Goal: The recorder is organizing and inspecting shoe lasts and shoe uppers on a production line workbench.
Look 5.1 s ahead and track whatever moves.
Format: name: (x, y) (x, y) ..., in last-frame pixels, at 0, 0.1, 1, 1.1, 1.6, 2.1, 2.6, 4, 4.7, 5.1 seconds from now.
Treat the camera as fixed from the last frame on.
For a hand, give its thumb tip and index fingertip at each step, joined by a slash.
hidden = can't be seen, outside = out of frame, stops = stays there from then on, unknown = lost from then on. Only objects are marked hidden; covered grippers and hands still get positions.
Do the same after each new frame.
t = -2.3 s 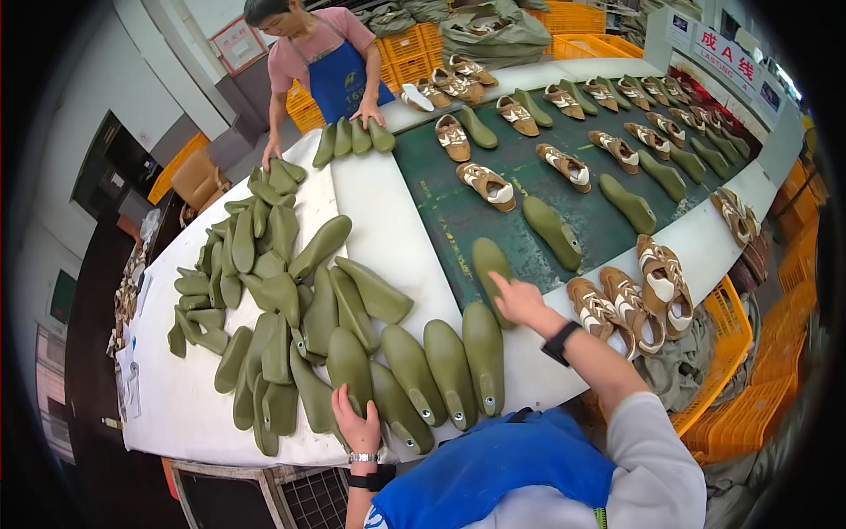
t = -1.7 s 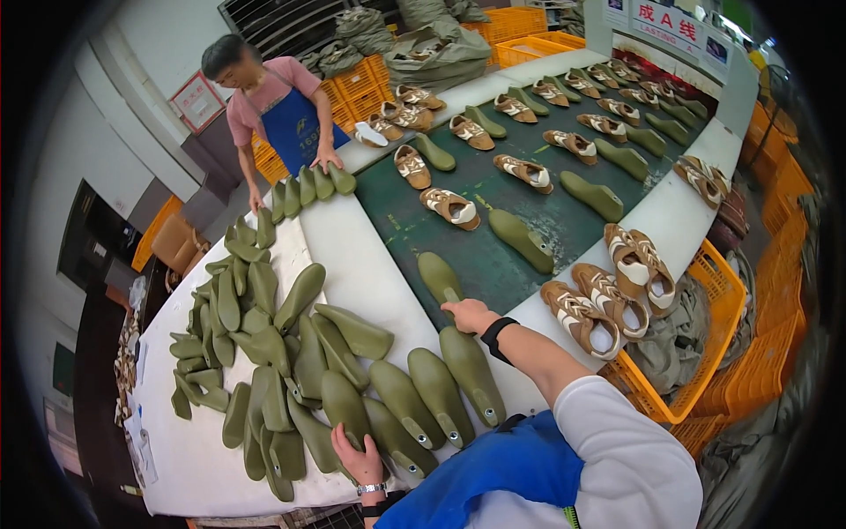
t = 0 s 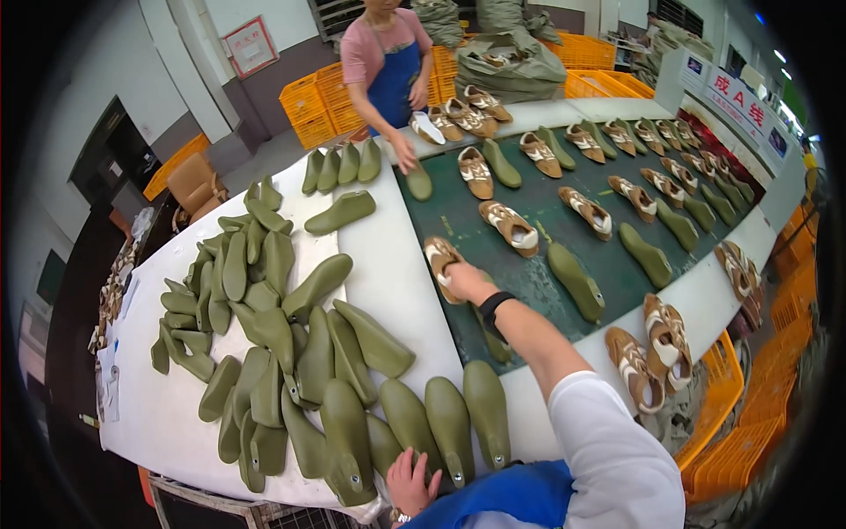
brown and white shoe upper: (446, 268) (446, 263) (452, 247) stops
green shoe last: (486, 411) (486, 411) (486, 411) (486, 411) (483, 399) (499, 399) (509, 394) (511, 394) (506, 386) (506, 386)
green shoe last: (449, 428) (449, 428) (449, 428) (449, 428) (449, 428) (463, 414) (479, 402) stops
green shoe last: (410, 423) (410, 423) (410, 423) (410, 423) (408, 423) (441, 396) stops
green shoe last: (383, 447) (383, 447) (383, 447) (383, 447) (383, 447) (403, 425) (421, 418) stops
green shoe last: (346, 436) (346, 436) (346, 436) (346, 436) (346, 436) (346, 436) (361, 422) (380, 425) stops
green shoe last: hidden hidden hidden hidden hidden hidden hidden (237, 331) (271, 262) (286, 256)
left hand: (438, 473)/(425, 457) (440, 476)/(426, 459) (431, 467)/(421, 452) (431, 467)/(421, 452) (428, 466)/(414, 452) (424, 462)/(382, 440) (385, 444)/(361, 424) (290, 452)/(272, 449) (286, 299)/(275, 279) (288, 286)/(283, 261)
right hand: (452, 281)/(448, 277) (452, 290)/(449, 286) (497, 365)/(489, 351) (493, 381)/(484, 365) (467, 422)/(463, 399) (478, 413)/(478, 390) (493, 407)/(493, 390) (509, 398)/(509, 391) (508, 413)/(506, 407) (508, 417)/(503, 410)

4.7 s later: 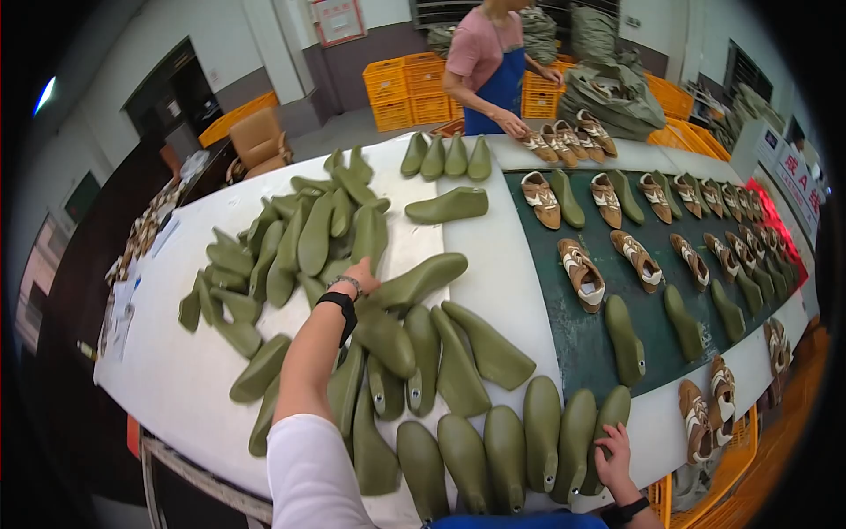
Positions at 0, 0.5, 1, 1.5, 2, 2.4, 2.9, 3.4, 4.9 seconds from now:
green shoe last: (369, 238) (381, 233) (412, 238) stops
green shoe last: hidden hidden (367, 226) (373, 214) (383, 228) (345, 207) (416, 421) (420, 437) (420, 437)
green shoe last: hidden hidden hidden hidden hidden hidden (344, 279) (344, 279) (369, 246)
left hand: (381, 285)/(370, 259) (376, 269)/(375, 240) (325, 291)/(309, 273) (373, 225)/(365, 206) (381, 238)/(366, 225) (352, 204)/(341, 199) (412, 391)/(403, 384) (332, 306)/(316, 308) (349, 251)/(341, 232)

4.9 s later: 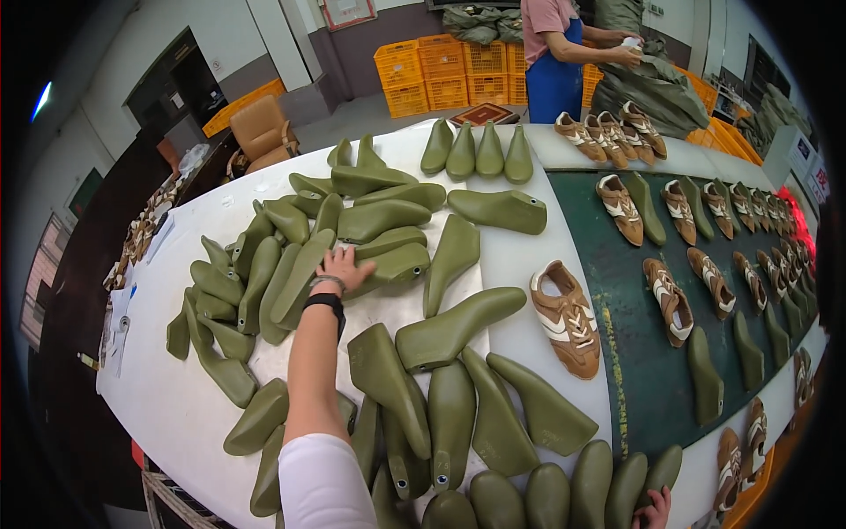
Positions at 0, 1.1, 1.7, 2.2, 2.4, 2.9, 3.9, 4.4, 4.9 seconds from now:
green shoe last: (661, 479) (661, 479) (661, 479) (661, 479) (661, 479) (682, 522) (749, 480) stops
green shoe last: (301, 278) (268, 295) (285, 324) (305, 279) stops
brown and white shoe upper: (566, 317) (566, 317) (566, 317) (566, 317) (566, 317) (566, 317) (570, 337) (598, 332) (696, 510)
brown and white shoe upper: hidden hidden (572, 312) (572, 312) (572, 312) (572, 312) (567, 308) (596, 302) (709, 492)
brown and white shoe upper: hidden hidden hidden hidden hidden hidden (479, 347) (494, 340) (601, 513)
left hand: (359, 271)/(348, 245) (264, 330)/(261, 326) (299, 370)/(276, 343) (288, 315)/(254, 300) (309, 322)/(284, 302) outside outside (478, 383)/(466, 361) outside
right hand: (640, 519)/(640, 514) (638, 512)/(638, 508) (637, 510)/(638, 505) (635, 505)/(636, 500) (636, 503)/(638, 500) outside/(679, 501) (574, 360)/(587, 312) (603, 338)/(607, 313) (733, 489)/(725, 478)

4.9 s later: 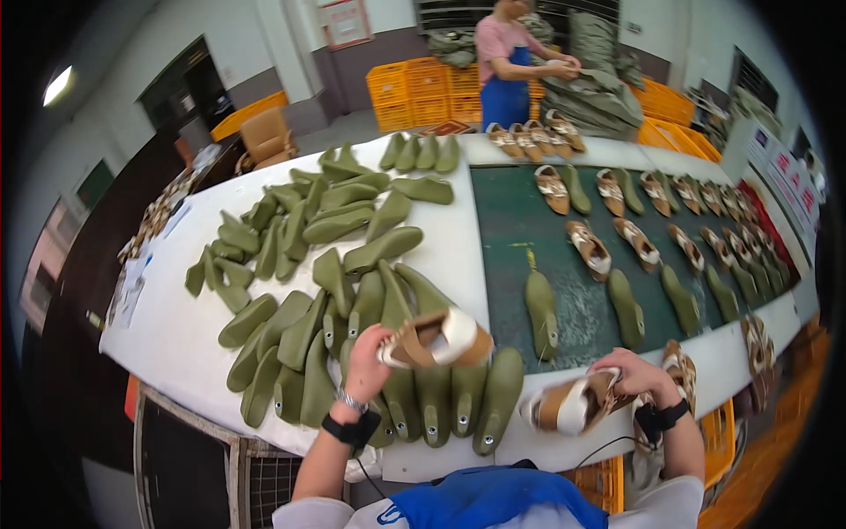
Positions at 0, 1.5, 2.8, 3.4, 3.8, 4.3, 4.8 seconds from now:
brown and white shoe upper: (588, 397) (520, 269) (520, 256) (514, 252) (497, 334) (515, 320) (533, 250)
brown and white shoe upper: (435, 340) (546, 393) stops
left hand: (396, 351)/(393, 335) (465, 450)/(467, 418) (455, 452)/(463, 419) (456, 440)/(458, 410) (432, 316)/(417, 295) (433, 350)/(427, 331) (465, 432)/(464, 392)
right hand: (609, 390)/(590, 372) (516, 283)/(518, 278) (518, 284)/(516, 280) (543, 250)/(537, 257) (561, 302)/(540, 311) (565, 304)/(556, 312) (531, 271)/(532, 260)

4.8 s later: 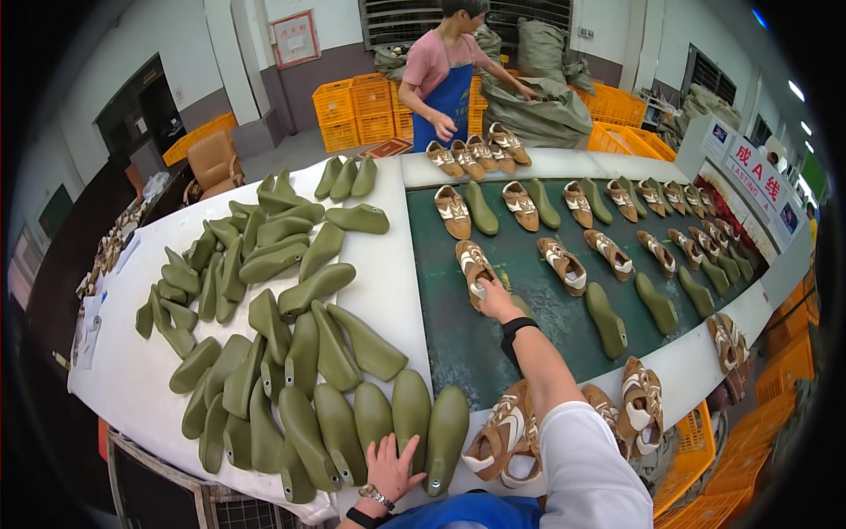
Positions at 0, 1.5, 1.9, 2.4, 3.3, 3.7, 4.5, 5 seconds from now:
brown and white shoe upper: (477, 275) (524, 301) stops
brown and white shoe upper: hidden hidden hidden (333, 308) (333, 308) (333, 308) (361, 294) (486, 430)
brown and white shoe upper: (601, 410) (601, 410) (601, 410) (591, 456) (596, 463) stops
brown and white shoe upper: (637, 399) (636, 392) (611, 404) (623, 426) stops
left hand: (422, 475)/(414, 437) (399, 464)/(402, 426) (400, 465)/(400, 427) (397, 465)/(398, 427) (412, 465)/(410, 431) (363, 396)/(359, 368) (307, 335)/(304, 315) (434, 434)/(425, 392)
right hand: (478, 297)/(478, 285) (619, 406)/(626, 395) (608, 435)/(611, 424) (607, 472)/(603, 475) (628, 429)/(632, 414) (526, 462)/(520, 445) (512, 466)/(510, 452) (528, 472)/(531, 432)

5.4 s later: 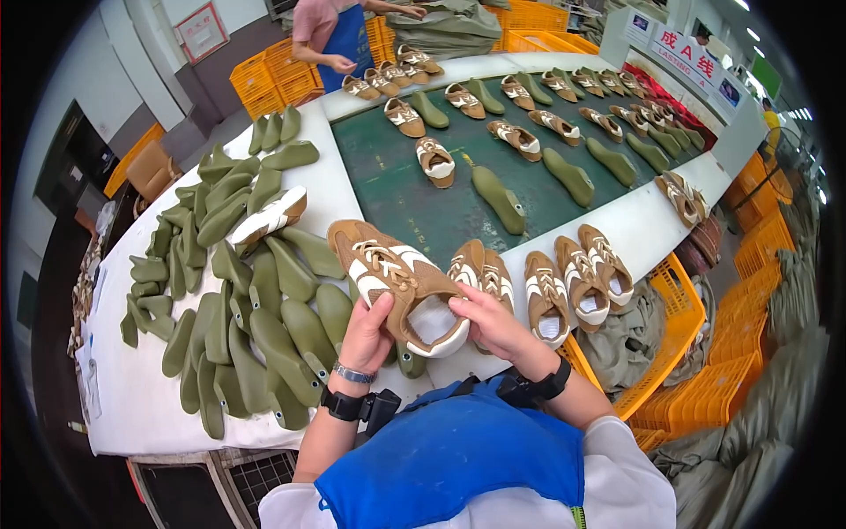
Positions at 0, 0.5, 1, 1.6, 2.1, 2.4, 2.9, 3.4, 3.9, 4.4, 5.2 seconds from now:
green shoe last: (411, 360) (411, 360) (411, 360) (404, 280) (414, 215) (415, 221) (423, 223) stops
brown and white shoe upper: (398, 286) (396, 292) (427, 320) (541, 256) (551, 280) (521, 232) (371, 198) stops
brown and white shoe upper: (268, 220) (268, 220) (268, 220) (268, 220) (268, 220) (268, 220) (268, 220) (268, 220) (262, 213) (361, 274) (448, 294)
brown and white shoe upper: hidden hidden hidden hidden hidden (319, 266) (319, 266) (323, 272) (333, 276) (521, 234) (506, 297)
brown and white shoe upper: (546, 298) (546, 298) (546, 298) (546, 298) (546, 298) (546, 298) (546, 298) (546, 298) (546, 298) (546, 298) (537, 328)
left hand: (385, 292)/(396, 272) (382, 278)/(381, 272) (344, 279)/(359, 285) (409, 294)/(406, 277) (432, 241)/(423, 224) (432, 251)/(420, 225) (358, 373)/(345, 344) (241, 276)/(238, 242) (236, 226)/(231, 220) (313, 236)/(315, 227) (438, 295)/(420, 281)
right hand: (453, 299)/(439, 286) (437, 356)/(434, 331) (494, 286)/(474, 295) (608, 272)/(580, 262) (613, 295)/(599, 302) (572, 239)/(563, 244) (378, 209)/(375, 200) (362, 284)/(337, 265) (372, 315)/(342, 293) (527, 297)/(521, 258) (553, 348)/(558, 330)

